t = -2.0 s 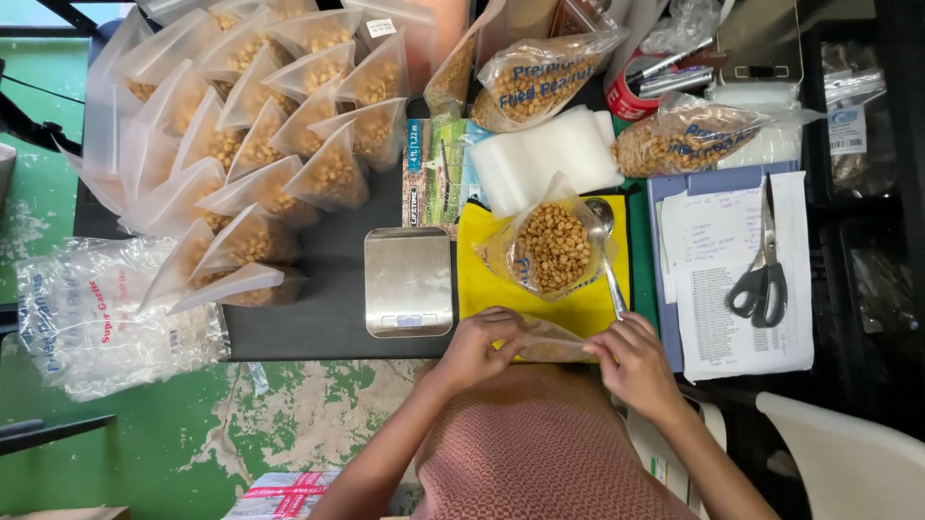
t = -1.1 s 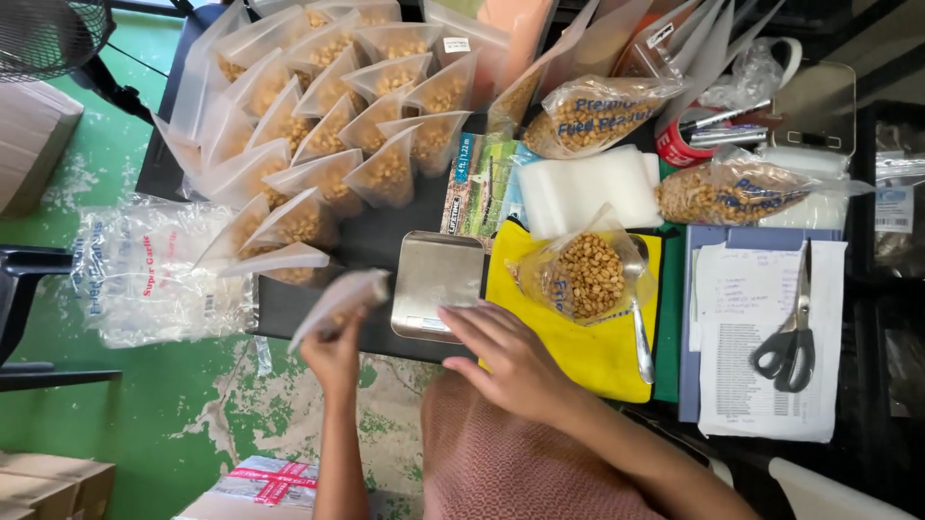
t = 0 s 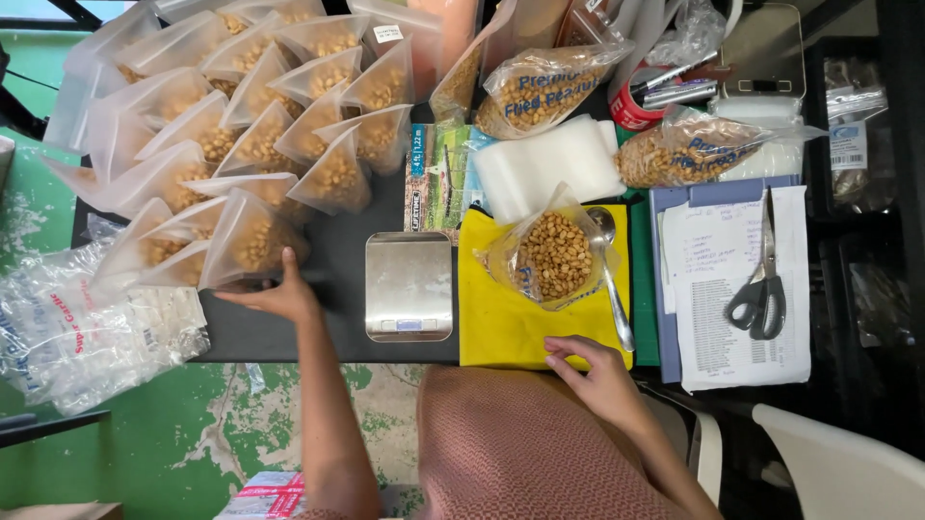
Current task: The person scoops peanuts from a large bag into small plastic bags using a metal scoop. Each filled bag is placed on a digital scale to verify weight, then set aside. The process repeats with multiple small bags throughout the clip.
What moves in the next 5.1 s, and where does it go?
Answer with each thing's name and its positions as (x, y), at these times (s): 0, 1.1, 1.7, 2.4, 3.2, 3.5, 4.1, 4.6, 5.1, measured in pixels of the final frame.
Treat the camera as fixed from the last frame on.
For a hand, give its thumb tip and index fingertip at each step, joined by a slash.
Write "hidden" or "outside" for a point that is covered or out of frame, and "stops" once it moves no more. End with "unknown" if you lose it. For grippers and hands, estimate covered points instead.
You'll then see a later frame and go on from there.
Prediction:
open frosted zip pouch: hidden (499, 181) (475, 339) (461, 292) (460, 292) (481, 303) (497, 303) (507, 316) (508, 316)
left hand: (283, 250)/(217, 297) (450, 191)/(453, 198) (502, 340)/(497, 356) (485, 339)/(486, 347) (557, 364)/(523, 363) (396, 278)/(368, 249) (406, 266)/(399, 271) (461, 334)/(427, 253) (510, 366)/(477, 254)
right hand: (548, 363)/(542, 341) (579, 371)/(570, 355) (481, 368)/(482, 360) (537, 315)/(545, 335) (509, 349)/(525, 321) (522, 356)/(550, 331) (534, 359)/(564, 332) (550, 372)/(568, 325) (623, 315)/(630, 308)

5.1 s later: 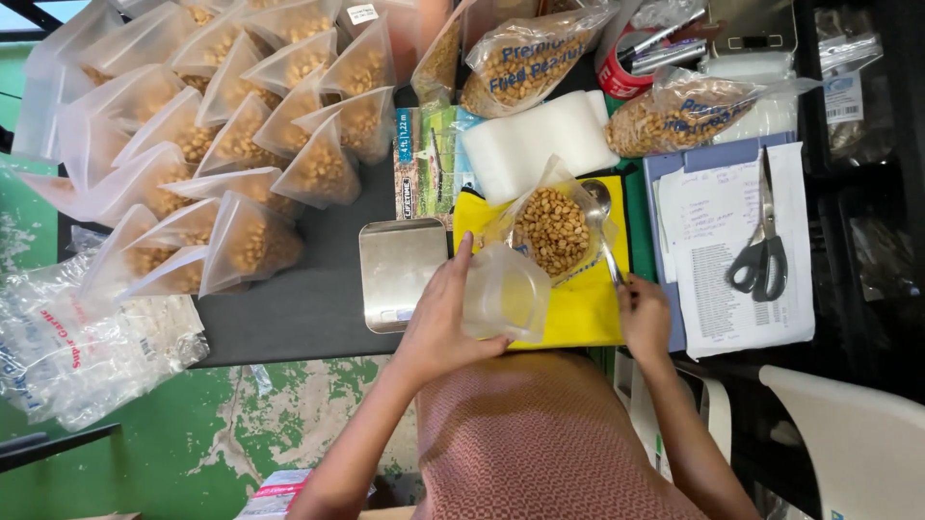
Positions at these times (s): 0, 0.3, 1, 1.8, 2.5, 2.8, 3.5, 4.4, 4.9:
open frosted zip pouch: (503, 293) (498, 290) (486, 291) (498, 292) (465, 256) (472, 250) (514, 242) (513, 272) (511, 278)
long metal spoon: (607, 248) (610, 259) (603, 233) (613, 274) (630, 262) (645, 255) (620, 250) (624, 319) (592, 288)
left hand: (509, 343)/(467, 232) (511, 328)/(475, 256) (439, 235)/(475, 242) (453, 234)/(495, 238) (485, 298)/(431, 210) (484, 286)/(457, 207) (542, 285)/(501, 193) (530, 305)/(488, 222) (531, 312)/(495, 234)
right hand: (621, 286)/(628, 278) (616, 294)/(628, 293) (635, 226)/(639, 224) (665, 271)/(639, 276) (697, 264)/(671, 264) (721, 253)/(694, 255) (665, 243)/(641, 242) (676, 358)/(663, 339) (638, 276)/(611, 284)

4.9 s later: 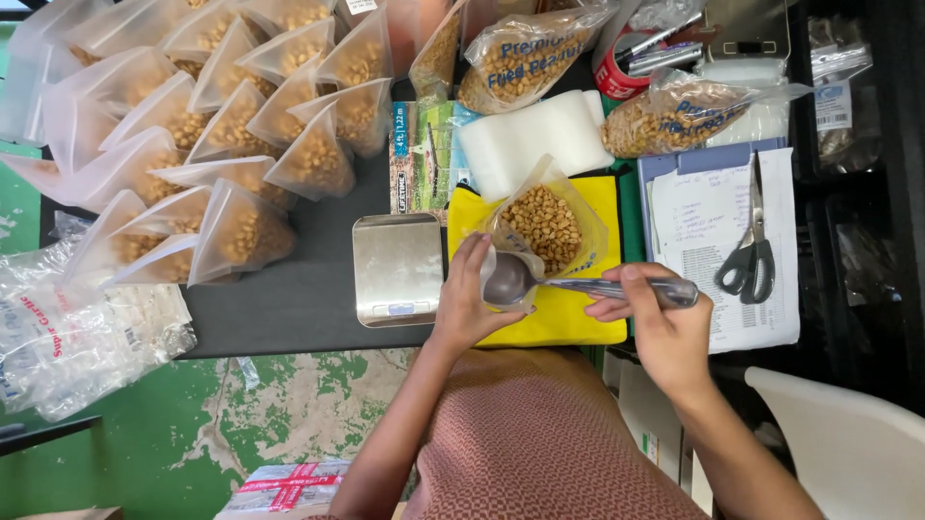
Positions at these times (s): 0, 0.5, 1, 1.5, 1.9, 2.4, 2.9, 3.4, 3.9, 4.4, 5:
open frosted zip pouch: (504, 276) (482, 264) (485, 259) (485, 259) (474, 260) (463, 259) (475, 259) (493, 250) (497, 253) (481, 254) (488, 256)
long metal spoon: (585, 286) (622, 248) (599, 265) (605, 265) (627, 261) (632, 268) (680, 266) (640, 290) (641, 246) (590, 247) (603, 259)
left hand: (524, 310)/(490, 232) (502, 297)/(446, 221) (508, 291)/(453, 221) (510, 294)/(459, 221) (494, 296)/(440, 211) (485, 301)/(429, 210) (499, 299)/(473, 210) (512, 293)/(462, 201) (523, 293)/(462, 217) (508, 284)/(447, 225) (513, 288)/(458, 222)
right hand: (631, 275)/(604, 283) (644, 265)/(635, 258) (612, 280)/(604, 279) (664, 266)/(644, 264) (693, 259)/(670, 262) (700, 267)/(679, 268) (762, 254)/(747, 267) (667, 337)/(661, 321) (640, 260)/(645, 259) (607, 261)/(602, 259) (653, 254)/(633, 255)

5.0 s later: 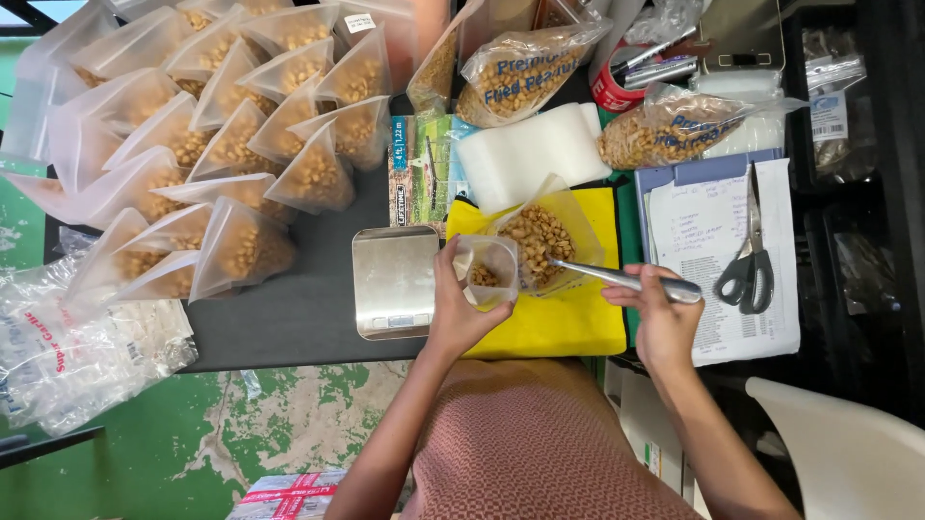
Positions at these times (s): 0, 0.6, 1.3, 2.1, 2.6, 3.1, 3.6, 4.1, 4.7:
open frosted zip pouch: (486, 270) (470, 271) (487, 269) (484, 265) (487, 267) (477, 273) (499, 271) (515, 271) (487, 272)
long metal spoon: (600, 273) (617, 277) (668, 274) (577, 268) (596, 286) (633, 277) (673, 275) (599, 328) (572, 286)
left hand: (511, 303)/(456, 237) (493, 304)/(435, 226) (522, 306)/(487, 223) (507, 299)/(451, 231) (511, 299)/(459, 232) (501, 305)/(446, 233) (520, 309)/(473, 228) (535, 309)/(480, 227) (509, 302)/(454, 239)
right hand: (650, 268)/(630, 269) (678, 272)/(658, 275) (735, 259)/(723, 261) (594, 284)/(588, 276) (635, 282)/(615, 287) (695, 275)/(675, 275) (759, 280)/(739, 286) (639, 404)/(634, 381) (588, 309)/(581, 300)

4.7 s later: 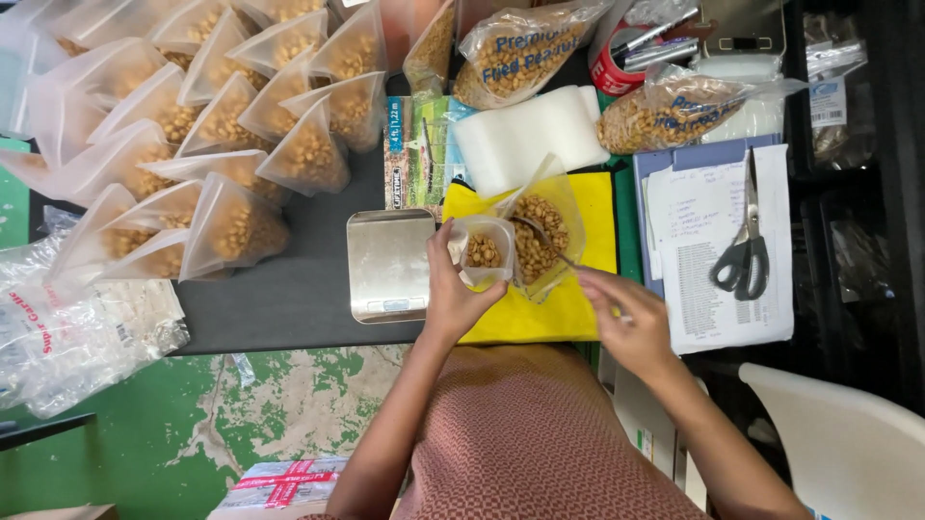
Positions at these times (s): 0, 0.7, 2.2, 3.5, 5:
open frosted zip pouch: (483, 251) (487, 254) (504, 256) (498, 260) (379, 256)
long metal spoon: (568, 264) (605, 268) (628, 294) (659, 264) (580, 250)
left hand: (504, 282)/(450, 218) (507, 286)/(456, 220) (525, 289)/(472, 220) (517, 292)/(466, 223) (425, 282)/(314, 239)
right hand: (584, 288)/(577, 279) (662, 269)/(641, 267) (663, 349)/(653, 334) (724, 267)/(709, 273) (625, 283)/(592, 279)

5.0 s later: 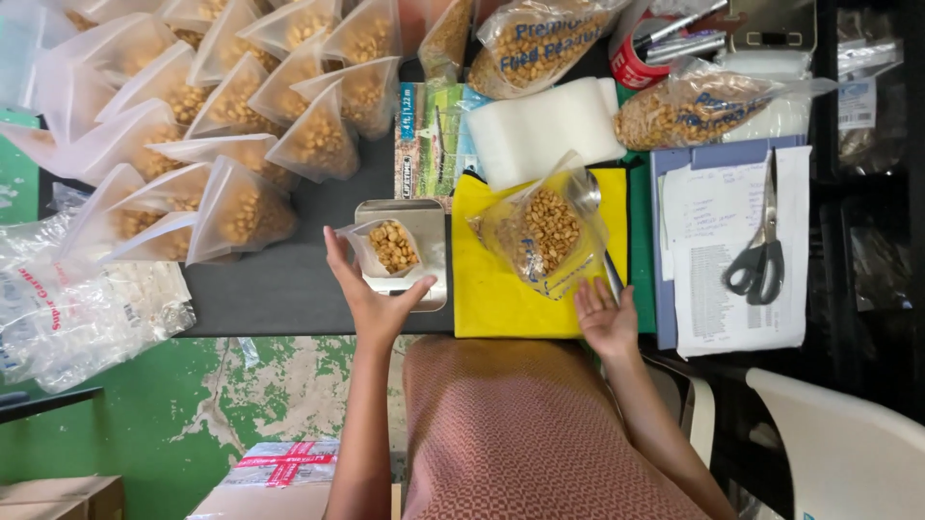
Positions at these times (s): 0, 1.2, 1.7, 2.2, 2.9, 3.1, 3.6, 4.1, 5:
open frosted zip pouch: (387, 248) (400, 243) (467, 259) (481, 267) (406, 254) (408, 260) (408, 260) (408, 260) (523, 316)
left hand: (433, 277)/(322, 231) (362, 236)/(369, 233) (414, 263)/(428, 267) (437, 274)/(448, 273) (364, 261)/(369, 248) (367, 290)/(338, 257) (311, 321)/(309, 319) (364, 305)/(330, 282) (525, 341)/(516, 287)
right hand: (634, 283)/(601, 278) (437, 253)/(431, 247) (515, 263)/(513, 256) (510, 294)/(497, 306) (412, 282)/(401, 276) (506, 291)/(508, 266) (694, 307)/(724, 290) (675, 308)/(655, 322) (560, 353)/(546, 309)

